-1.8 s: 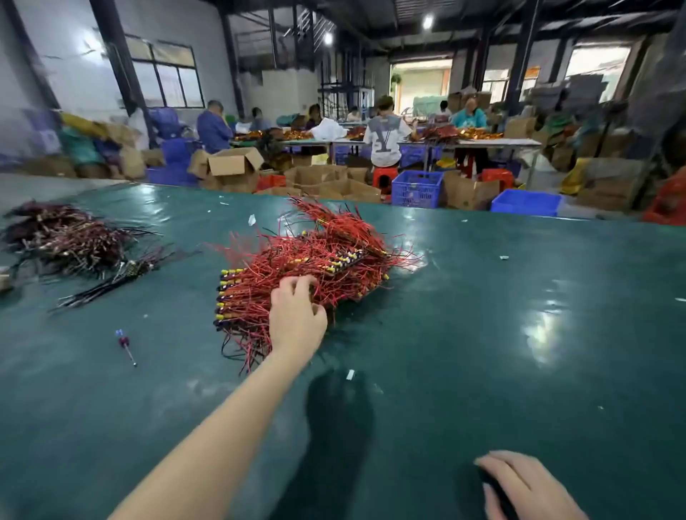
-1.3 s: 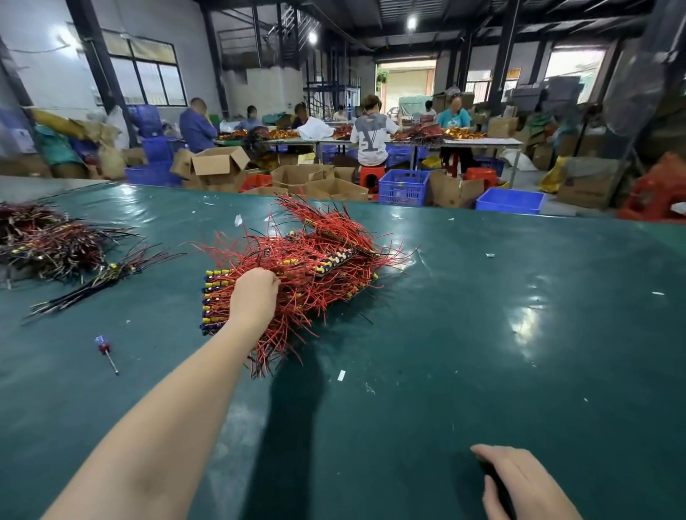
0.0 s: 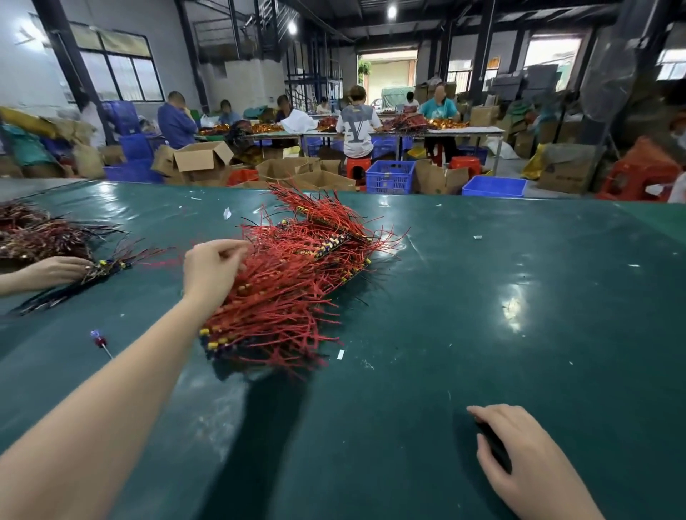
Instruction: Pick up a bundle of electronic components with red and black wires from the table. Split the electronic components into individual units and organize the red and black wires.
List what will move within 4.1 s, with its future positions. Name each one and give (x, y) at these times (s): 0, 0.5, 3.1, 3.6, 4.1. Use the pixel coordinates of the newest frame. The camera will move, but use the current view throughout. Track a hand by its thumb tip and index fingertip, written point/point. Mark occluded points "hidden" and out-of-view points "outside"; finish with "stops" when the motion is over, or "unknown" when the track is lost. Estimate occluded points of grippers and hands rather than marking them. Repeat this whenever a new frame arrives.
large circuit board panel with red and black wires: (263, 306) (360, 350) (420, 361) (422, 361) (395, 344)
left hand: (245, 248)/(246, 243) (387, 294)/(377, 243) (391, 386)/(399, 386) (399, 390)/(400, 381) (386, 368)/(401, 371)
right hand: (488, 460)/(473, 425) (503, 405)/(488, 414) (520, 389)/(497, 382) (515, 387)/(499, 380) (529, 382)/(520, 382)

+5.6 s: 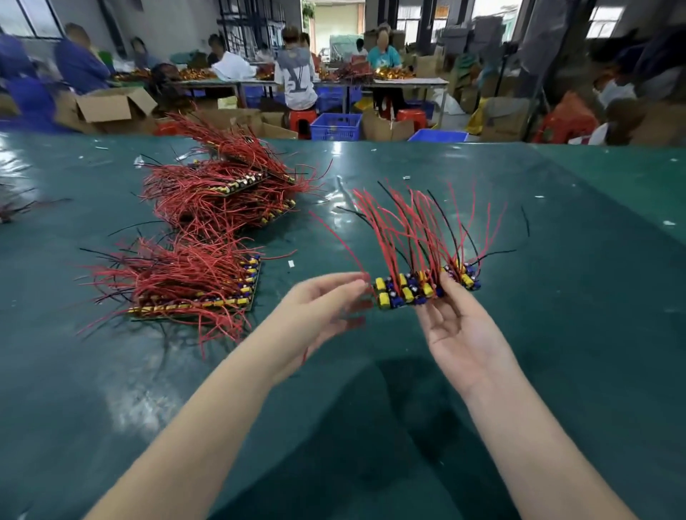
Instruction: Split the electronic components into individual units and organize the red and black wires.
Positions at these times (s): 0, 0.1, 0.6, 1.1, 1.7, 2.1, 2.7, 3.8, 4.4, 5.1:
narrow circuit board strip with wires: (427, 285) (427, 286) (409, 294) (405, 299) (412, 309) (412, 312) (427, 303) (295, 273) stops
small circuit module with red and black wires: hidden hidden hidden hidden hidden hidden (360, 302) (363, 304) (371, 322) (406, 294)
small circuit module with red and black wires: hidden hidden hidden hidden hidden hidden (350, 292) (351, 303) (357, 319) (282, 284)
left hand: (363, 291)/(375, 279) (371, 295)/(381, 292) (369, 315)/(371, 306) (372, 321)/(371, 320) (372, 334)/(378, 326) (372, 334)/(379, 328) (344, 298)/(352, 295) (351, 306)/(357, 297) (353, 317)/(367, 311) (281, 276)/(282, 275)
right hand: (435, 275)/(432, 273) (433, 275)/(431, 273) (391, 306)/(403, 285) (389, 314)/(395, 292) (392, 320)/(387, 317) (395, 322)/(388, 321) (398, 311)/(397, 314) (364, 306)/(356, 302) (374, 318)/(356, 316) (409, 286)/(410, 290)

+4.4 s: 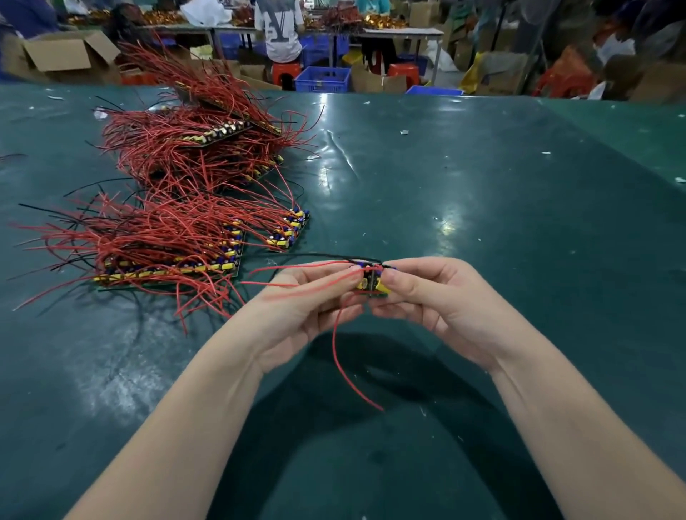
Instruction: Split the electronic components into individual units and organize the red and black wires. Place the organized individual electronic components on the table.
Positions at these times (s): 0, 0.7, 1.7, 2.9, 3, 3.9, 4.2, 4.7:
small circuit module with red and black wires: (381, 281) (419, 249) (382, 270) (378, 258) (381, 259) (371, 267) (370, 269) (368, 258)
small circuit module with red and black wires: (364, 279) (272, 241) hidden hidden hidden hidden hidden hidden
left hand: (360, 276)/(376, 269) (271, 233)/(272, 231) (362, 269)/(370, 263) (352, 257)/(361, 256) (356, 262)/(367, 258) (358, 260)/(367, 260) (366, 272)/(369, 256) (359, 260)/(365, 245)
right hand: (385, 277)/(363, 275) (423, 240)/(425, 244) (372, 279)/(376, 268) (401, 254)/(401, 247) (399, 253)/(400, 247) (396, 249)/(398, 249) (382, 268)/(390, 263) (387, 253)/(394, 257)

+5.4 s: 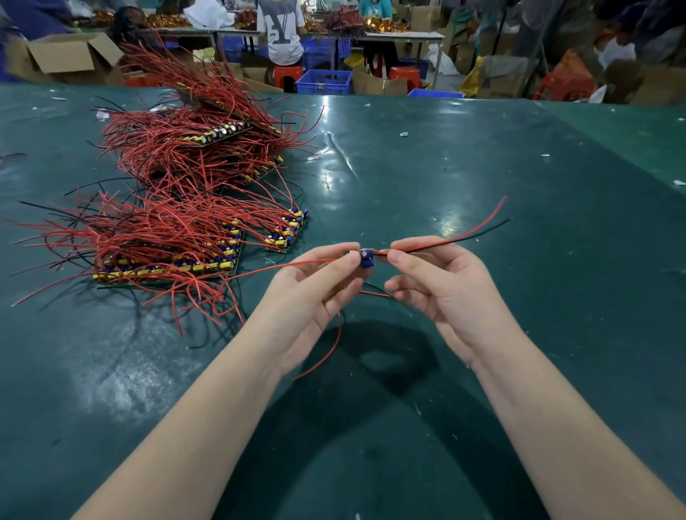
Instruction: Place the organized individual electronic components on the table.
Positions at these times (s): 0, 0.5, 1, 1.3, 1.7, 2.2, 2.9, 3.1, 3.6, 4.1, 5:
small circuit module with red and black wires: (363, 257) (361, 258) (350, 251) (335, 236) (352, 233) (379, 221) (345, 248) (351, 250) (360, 261) (363, 262) (367, 271)
left hand: (354, 258)/(361, 245) (355, 261)/(360, 246) (343, 255)/(347, 242) (324, 238)/(331, 223) (295, 223)/(312, 222) (329, 282)/(338, 270) (319, 236)/(339, 234) (340, 251)/(341, 237) (348, 254)/(358, 253) (352, 261)/(361, 254) (357, 268)/(361, 260)
right hand: (390, 256)/(394, 249) (405, 239)/(391, 245) (452, 219)/(434, 223) (455, 206)/(434, 201) (474, 199)/(451, 197) (501, 197)/(480, 194) (449, 210)/(429, 211) (434, 221)/(423, 218) (388, 265)/(390, 257) (391, 255)/(392, 250) (392, 267)/(394, 261)

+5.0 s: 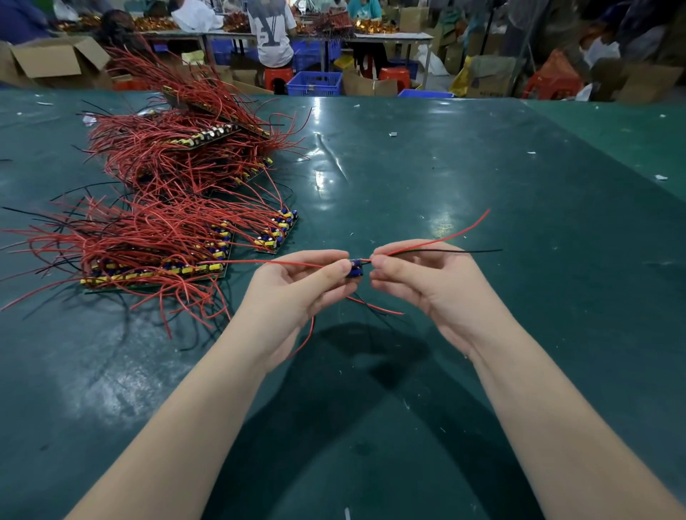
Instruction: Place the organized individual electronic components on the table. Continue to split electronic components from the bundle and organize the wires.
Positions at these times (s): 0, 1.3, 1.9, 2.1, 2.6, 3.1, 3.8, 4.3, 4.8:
small circuit module with red and black wires: (353, 268) (354, 267) (359, 268) (356, 269) (358, 275) (351, 279) (343, 260) (351, 261) (374, 257)
left hand: (343, 266)/(347, 258) (349, 270)/(350, 259) (349, 270)/(358, 261) (346, 270)/(355, 264) (347, 275)/(357, 269) (343, 279)/(347, 273) (334, 260)/(336, 253) (342, 263)/(348, 253) (309, 239)/(343, 243)
right hand: (377, 264)/(379, 258) (380, 259)/(376, 255) (409, 234)/(400, 235) (431, 212)/(418, 207) (448, 216)/(441, 215) (445, 223)/(442, 226) (445, 235)/(444, 236) (438, 218)/(430, 224) (385, 257)/(374, 255)

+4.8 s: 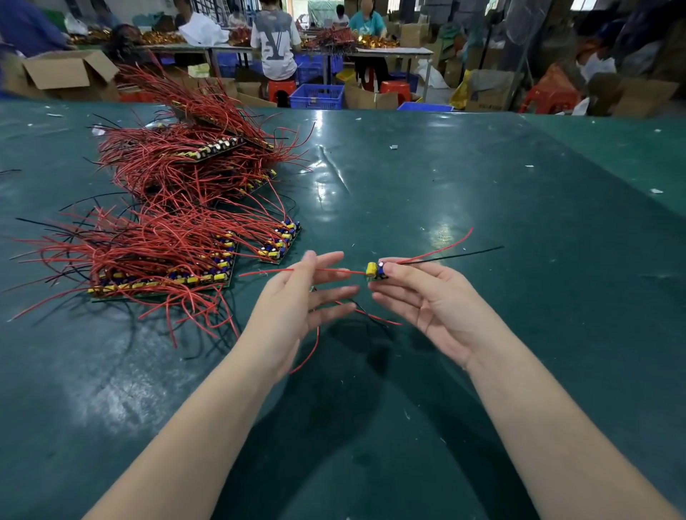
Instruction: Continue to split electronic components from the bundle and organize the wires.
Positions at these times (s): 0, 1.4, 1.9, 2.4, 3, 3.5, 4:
small circuit module with red and black wires: (376, 270) (512, 254) stops
small circuit module with red and black wires: hidden (310, 296) (321, 291) (355, 292) (349, 287) (352, 273) (343, 271)
left hand: (312, 251)/(346, 255) (289, 279)/(312, 260) (325, 299)/(335, 275) (348, 287)/(359, 283) (345, 287)/(352, 278) (343, 275)/(355, 263) (336, 273)/(347, 265)
right hand: (386, 269)/(376, 267) (482, 259)/(487, 258) (407, 267)/(396, 255) (368, 282)/(368, 270) (388, 250)/(391, 271) (401, 253)/(382, 268) (429, 231)/(424, 236)

